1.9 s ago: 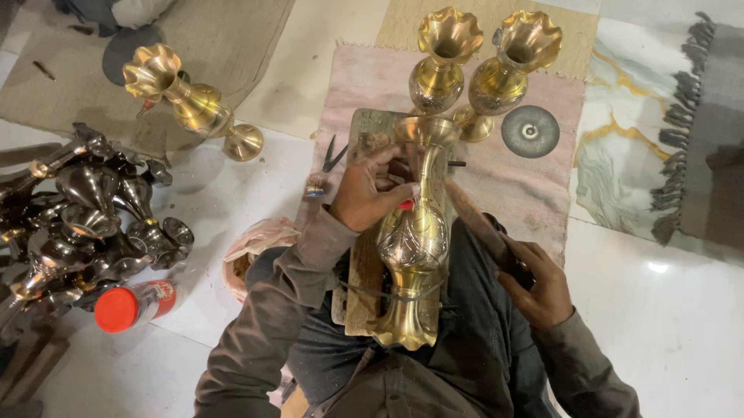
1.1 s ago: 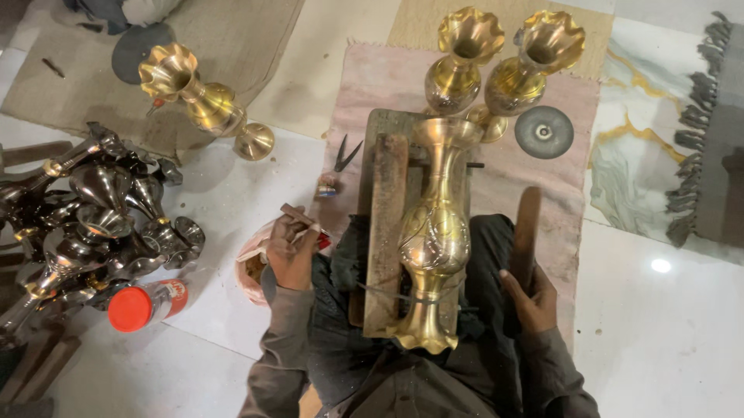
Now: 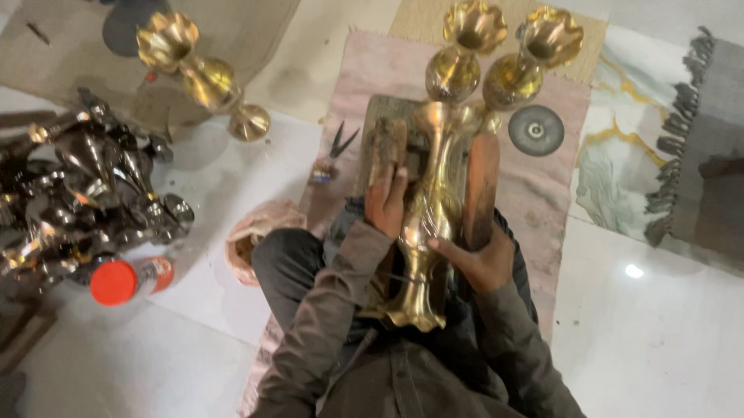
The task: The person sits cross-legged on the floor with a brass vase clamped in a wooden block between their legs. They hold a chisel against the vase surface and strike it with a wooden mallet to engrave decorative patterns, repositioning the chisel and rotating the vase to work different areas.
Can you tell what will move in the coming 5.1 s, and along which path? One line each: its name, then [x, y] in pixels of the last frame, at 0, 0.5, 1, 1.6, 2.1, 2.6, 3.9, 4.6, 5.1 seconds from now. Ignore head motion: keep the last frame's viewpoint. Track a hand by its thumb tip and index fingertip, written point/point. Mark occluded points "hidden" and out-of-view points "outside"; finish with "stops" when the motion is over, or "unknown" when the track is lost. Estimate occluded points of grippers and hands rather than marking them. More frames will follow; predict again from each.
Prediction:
wooden mallet stick: [480, 194] [477, 202] [516, 223] [492, 214] [517, 148] [516, 138] [546, 181] [548, 197] [528, 201]
small metal chisel: hidden hidden [441, 167] [428, 166] [428, 163] [437, 166] [461, 179] [463, 184] [465, 185]
left hand: [407, 185]/[406, 165] [396, 181]/[391, 174] [441, 176]/[440, 158] [428, 186]/[420, 143] [430, 184]/[424, 137] [431, 187]/[435, 145] [445, 197]/[467, 164] [448, 202]/[474, 173] [445, 202]/[473, 175]
right hand: [435, 238]/[457, 221] [441, 248]/[454, 223] [511, 249]/[514, 215] [525, 251]/[510, 207] [541, 192]/[539, 144] [532, 186]/[528, 139] [537, 231]/[552, 197] stops

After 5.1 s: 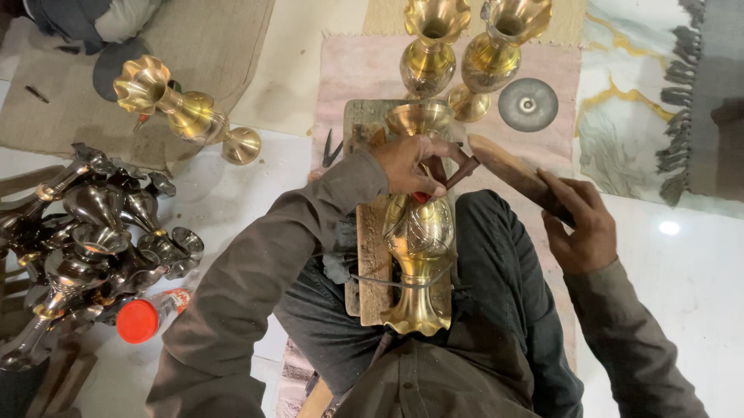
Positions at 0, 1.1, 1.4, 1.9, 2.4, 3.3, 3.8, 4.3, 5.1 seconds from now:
wooden mallet stick: [525, 181] [525, 169] [530, 163] [529, 146] [514, 119] [514, 149] [477, 110] [453, 108] [492, 105]
small metal chisel: [458, 175] [456, 173] [452, 169] [445, 169] [431, 166] [389, 188] [388, 192] [386, 187] [395, 179]
left hand: [440, 195]/[465, 163] [444, 195]/[461, 158] [441, 194]/[460, 153] [435, 192]/[446, 150] [429, 190]/[428, 150] [407, 199]/[388, 190] [406, 202]/[387, 191] [404, 199]/[383, 182] [407, 196]/[390, 172]
right hand: [542, 215]/[551, 174] [556, 199]/[555, 154] [557, 194]/[551, 147] [549, 178]/[548, 129] [549, 162]/[528, 118] [541, 161]/[493, 141] [506, 119]/[450, 99] [478, 117]/[416, 100] [514, 125]/[450, 101]

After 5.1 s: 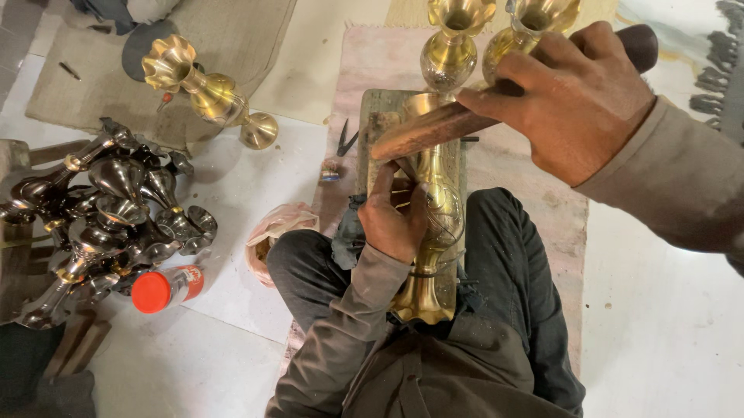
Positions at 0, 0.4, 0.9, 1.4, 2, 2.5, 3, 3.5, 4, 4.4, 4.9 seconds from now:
wooden mallet stick: [511, 100] [523, 99] [531, 119] [562, 147] [545, 216] [518, 222] [554, 161] [513, 127] [517, 107] [526, 163] [529, 174]
small metal chisel: [408, 171] [414, 165] [435, 159] [462, 164] [476, 190] [464, 172] [463, 166] [444, 155] [416, 164] [426, 152] [454, 160]
left hand: [419, 188]/[404, 163] [425, 185]/[412, 157] [437, 182]/[433, 145] [452, 188]/[471, 154] [455, 202]/[484, 183] [450, 191]/[473, 151] [452, 189]/[471, 151] [442, 178]/[442, 142] [426, 184]/[410, 158] [431, 169]/[423, 137] [442, 184]/[455, 134]
right hand: [533, 122]/[469, 93] [541, 110]/[484, 87] [585, 131]/[542, 95] [587, 191]/[588, 136] [559, 251]/[575, 214] [534, 255]/[536, 213] [563, 201]/[563, 155] [558, 148]/[528, 109] [547, 117]/[498, 84] [553, 180]/[522, 148] [551, 203]/[540, 161]

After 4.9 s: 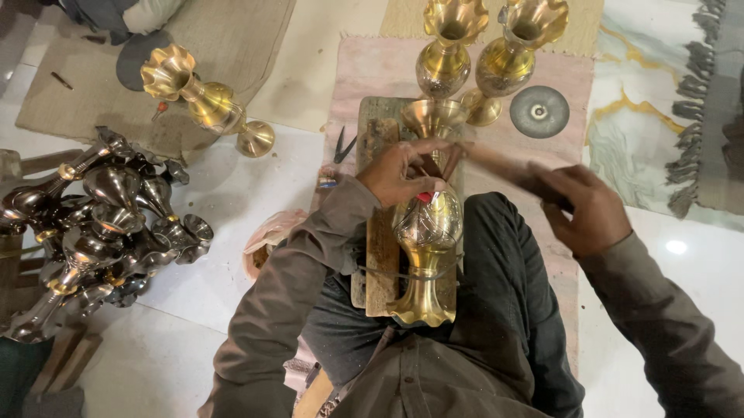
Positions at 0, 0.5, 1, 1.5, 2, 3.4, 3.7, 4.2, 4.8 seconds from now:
wooden mallet stick: [523, 178] [526, 147] [520, 159] [508, 189] [522, 115] [500, 118] [507, 100] [502, 129] [525, 134]
small metal chisel: [450, 165] [449, 164] [431, 149] [430, 150] [425, 147] [433, 147] [439, 148] [441, 152] [447, 154]
left hand: [439, 189]/[451, 140] [439, 188]/[450, 147] [431, 177]/[431, 141] [430, 171]/[422, 127] [426, 169]/[414, 127] [432, 170]/[425, 127] [434, 172]/[430, 128] [438, 173]/[433, 129] [441, 177]/[447, 134]
right hand: [545, 206]/[533, 165] [552, 174]/[547, 127] [557, 194]/[543, 149] [552, 205]/[524, 172] [560, 142]/[539, 101] [543, 135]/[512, 102] [532, 144]/[518, 99] [540, 151]/[521, 111] [546, 165]/[539, 127]

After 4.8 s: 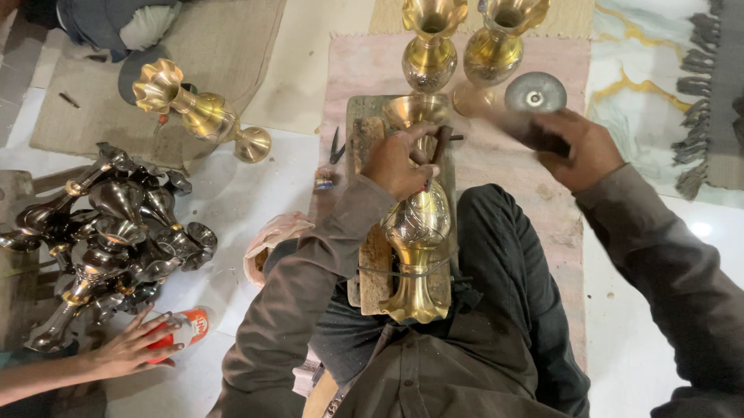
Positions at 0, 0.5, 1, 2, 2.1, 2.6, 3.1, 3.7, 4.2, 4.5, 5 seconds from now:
wooden mallet stick: [517, 123] [511, 140] [538, 130] [541, 158] [541, 164] [534, 175] [544, 222] [527, 250] [547, 267] [557, 265] [543, 245]
small metal chisel: [439, 149] [447, 153] [452, 155] [459, 159] [460, 159] [468, 167] [479, 194] [472, 218] [474, 211] [471, 213] [469, 165]
left hand: [435, 172]/[438, 129] [439, 175]/[444, 131] [443, 177]/[453, 138] [446, 182]/[459, 143] [446, 182]/[461, 142] [451, 187]/[473, 155] [452, 199]/[482, 187] [445, 216]/[477, 213] [446, 212]/[481, 202] [445, 213]/[477, 207] [454, 181]/[481, 158]
right hand: [541, 154]/[531, 115] [542, 171]/[537, 129] [541, 182]/[545, 135] [543, 189]/[552, 142] [548, 195]/[547, 150] [551, 211]/[559, 168] [543, 252]/[560, 218] [539, 287]/[558, 261] [532, 285]/[567, 261] [541, 285]/[571, 259] [531, 282]/[552, 241]

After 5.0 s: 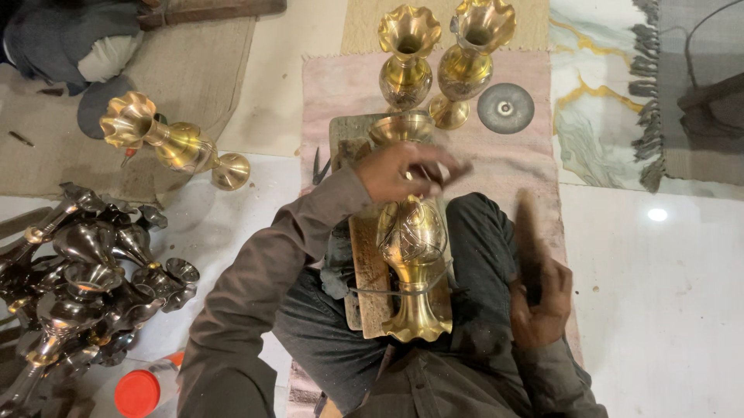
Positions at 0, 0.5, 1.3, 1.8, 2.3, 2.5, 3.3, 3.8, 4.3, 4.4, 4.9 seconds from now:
wooden mallet stick: [530, 247] [488, 229] [492, 120] [461, 109] [449, 93] [440, 86] [409, 94] [420, 96] [440, 99] [429, 111] [473, 90]
small metal chisel: [453, 176] [412, 160] [409, 161] [404, 161] [384, 170] [378, 177] [374, 186] [377, 188] [375, 188] [377, 188] [381, 178]
left hand: [440, 194]/[464, 169] [411, 181]/[415, 150] [409, 181]/[398, 141] [405, 181]/[401, 148] [395, 185]/[377, 159] [391, 187]/[369, 167] [388, 193]/[367, 176] [389, 196]/[367, 180] [392, 195]/[371, 184] [393, 197]/[371, 184] [394, 189]/[376, 172]
right hand: [523, 284]/[539, 243] [517, 257]/[506, 218] [528, 155]/[507, 109] [504, 136]/[476, 94] [478, 98]/[421, 78] [469, 103]/[405, 86] [441, 103]/[384, 93] [454, 105]/[381, 89] [446, 109]/[388, 99] [443, 113]/[392, 102] [468, 103]/[416, 88]

